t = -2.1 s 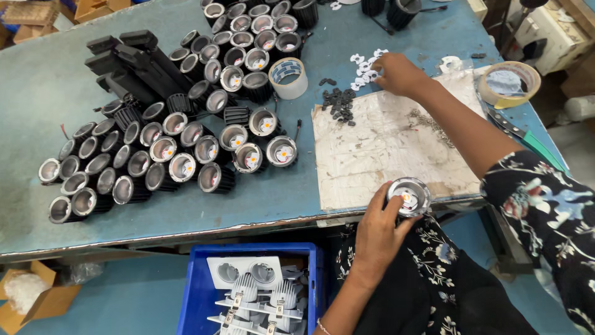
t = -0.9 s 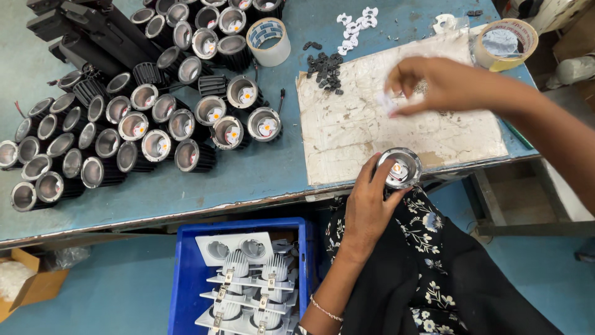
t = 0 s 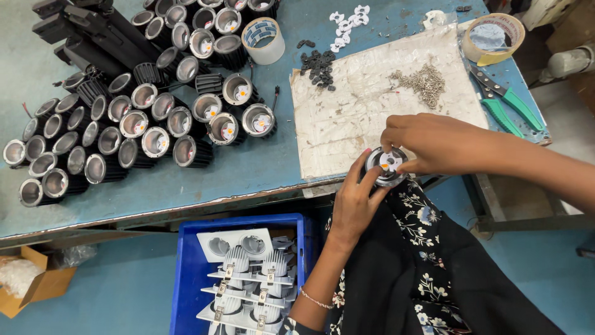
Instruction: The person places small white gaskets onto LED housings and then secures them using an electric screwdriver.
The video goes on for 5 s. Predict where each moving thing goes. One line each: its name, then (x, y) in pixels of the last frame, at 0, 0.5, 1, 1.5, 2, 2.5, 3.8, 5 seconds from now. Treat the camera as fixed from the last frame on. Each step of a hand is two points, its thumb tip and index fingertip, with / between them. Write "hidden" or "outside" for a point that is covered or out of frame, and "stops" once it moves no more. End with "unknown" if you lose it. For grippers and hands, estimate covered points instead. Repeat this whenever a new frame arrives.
small white gasket: (390, 162) (382, 166) stops
right hand: (396, 178)/(386, 149) (394, 172)/(389, 157) (401, 170)/(386, 156) (391, 162)/(387, 157) (394, 164)/(395, 160) (393, 164)/(390, 160) (426, 163)/(387, 160) (412, 157)/(392, 148)

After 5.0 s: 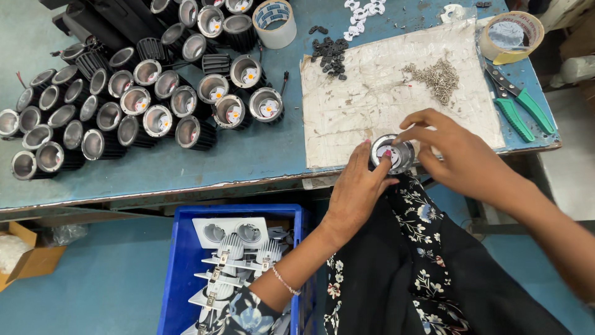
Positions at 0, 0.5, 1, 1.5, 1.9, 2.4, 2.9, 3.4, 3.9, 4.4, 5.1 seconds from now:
black LED housing with silver rim: (392, 154) (404, 178) (409, 187) (412, 185) (399, 152) (402, 154) (403, 153) (402, 151) (400, 150) (402, 151) (406, 151)
small white gasket: (390, 156) (401, 174) (404, 182) (406, 181) (397, 154) stops
left hand: (395, 182)/(386, 155) (408, 200)/(400, 172) (416, 213)/(404, 179) (414, 212)/(404, 181) (405, 176)/(390, 150) (405, 177)/(396, 151) (406, 178)/(396, 155) (404, 177)/(398, 148) (404, 174)/(394, 151) (402, 174)/(394, 152) (393, 174)/(394, 157)
right hand: (423, 152)/(403, 143) (414, 193)/(406, 185) (421, 196)/(413, 185) (420, 197)/(419, 174) (411, 173)/(414, 156) (440, 165)/(416, 153) (427, 151)/(396, 149) (414, 156)/(405, 148) (411, 160)/(407, 153) (417, 146)/(415, 137) (411, 149)/(411, 137)

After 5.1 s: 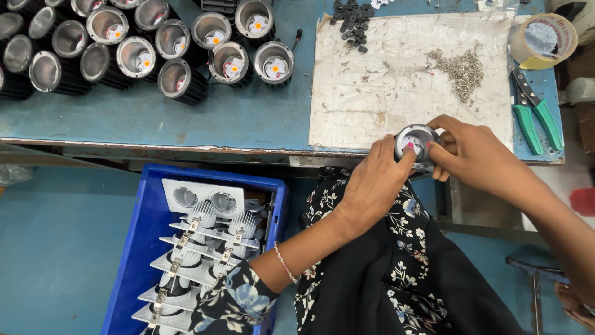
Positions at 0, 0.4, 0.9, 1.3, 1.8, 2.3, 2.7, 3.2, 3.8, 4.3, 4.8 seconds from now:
left hand: (399, 170)/(405, 153) (403, 170)/(403, 149) (404, 174)/(401, 147) (408, 175)/(405, 141) (406, 176)/(402, 147) (406, 182)/(412, 148) (407, 180)/(409, 149) (406, 181)/(414, 148) (409, 182)/(412, 152) (404, 180)/(405, 156) (401, 181)/(403, 153)
right hand: (425, 148)/(425, 134) (423, 148)/(422, 138) (422, 150)/(421, 138) (436, 148)/(436, 132) (437, 163)/(420, 145) (438, 161)/(424, 154) (436, 156)/(423, 155) (452, 152)/(441, 124) (422, 177)/(408, 134) (422, 175)/(404, 137) (419, 173)/(405, 133)

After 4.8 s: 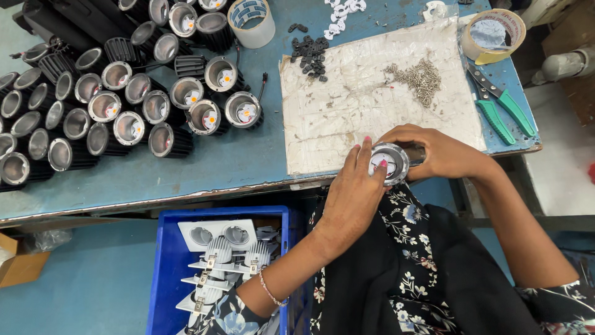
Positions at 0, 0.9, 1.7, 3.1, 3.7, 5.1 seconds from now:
right hand: (402, 179)/(381, 143) (403, 179)/(381, 142) (403, 179)/(380, 146) (347, 106)/(342, 102) (332, 114)/(333, 105) (332, 104)/(334, 99)

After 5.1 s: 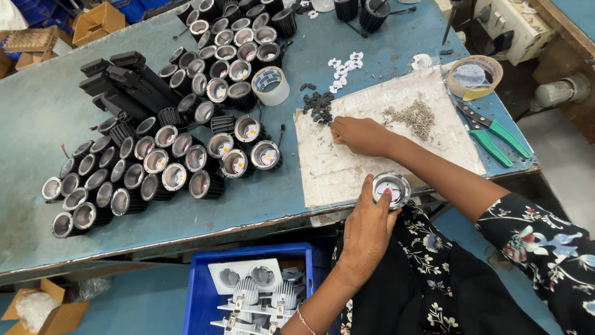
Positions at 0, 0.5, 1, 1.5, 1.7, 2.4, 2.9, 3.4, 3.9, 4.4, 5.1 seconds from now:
green electric screwdriver: (455, 6) (455, 6) (455, 6) (455, 6) (455, 6) hidden hidden hidden hidden hidden (418, 77)
right hand: (337, 142)/(338, 138) (463, 53)/(460, 52) (423, 100)/(417, 105) (402, 129)/(392, 129) (403, 127)/(392, 127) (400, 136)/(399, 130) (402, 125)/(404, 122) (463, 59)/(464, 62) (467, 58)/(462, 63) (462, 55)/(459, 60) (456, 64)/(472, 67)

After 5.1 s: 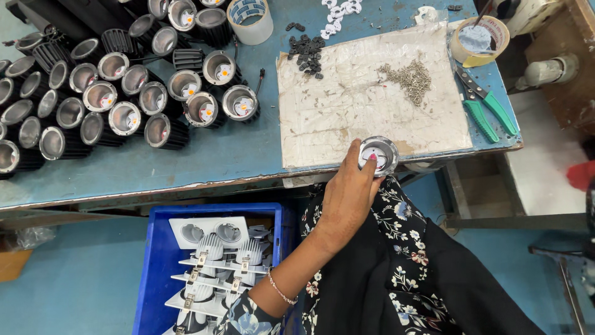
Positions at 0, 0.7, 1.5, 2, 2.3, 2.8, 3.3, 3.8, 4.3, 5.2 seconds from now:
black LED housing with silver rim: (378, 156) (378, 157) (377, 156) (378, 152) (387, 128) stops
small white gasket: (375, 158) (374, 159) (374, 159) (374, 155) (385, 132) (382, 126) stops
green electric screwdriver: (485, 9) (471, 62) (430, 74) (449, 55) (498, 40) (534, 60) (541, 50) (510, 4) outside outside
left hand: (381, 180)/(372, 156) (381, 181)/(371, 158) (380, 181)/(371, 162) (383, 176)/(372, 158) (390, 155)/(380, 141) (329, 91)/(326, 90) (334, 86)/(325, 89) (368, 118)/(351, 101) (321, 107)/(305, 87) (371, 121)/(355, 97)
right hand: (477, 22)/(489, 30) (549, 66)/(454, 67) (475, 97)/(419, 72) (509, 55)/(434, 62) outside/(528, 9) (590, 3)/(575, 39) outside/(580, 9) outside outside outside/(485, 0)

